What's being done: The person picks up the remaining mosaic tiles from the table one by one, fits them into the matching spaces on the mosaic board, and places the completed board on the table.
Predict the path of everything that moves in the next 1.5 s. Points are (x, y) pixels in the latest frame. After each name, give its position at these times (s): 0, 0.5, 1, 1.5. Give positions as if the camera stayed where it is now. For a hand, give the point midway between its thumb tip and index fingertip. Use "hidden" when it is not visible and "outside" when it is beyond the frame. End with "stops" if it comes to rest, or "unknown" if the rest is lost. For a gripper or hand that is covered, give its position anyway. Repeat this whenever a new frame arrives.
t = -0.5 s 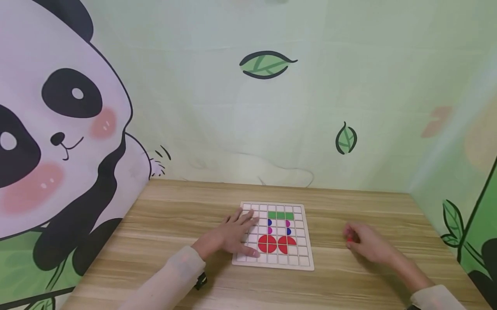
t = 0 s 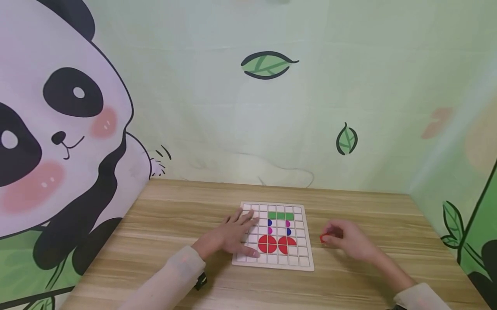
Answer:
red quarter-circle mosaic tile: (324, 239) (301, 247) (293, 249) (292, 250)
right hand: (313, 231) (294, 236) (287, 239) (288, 240)

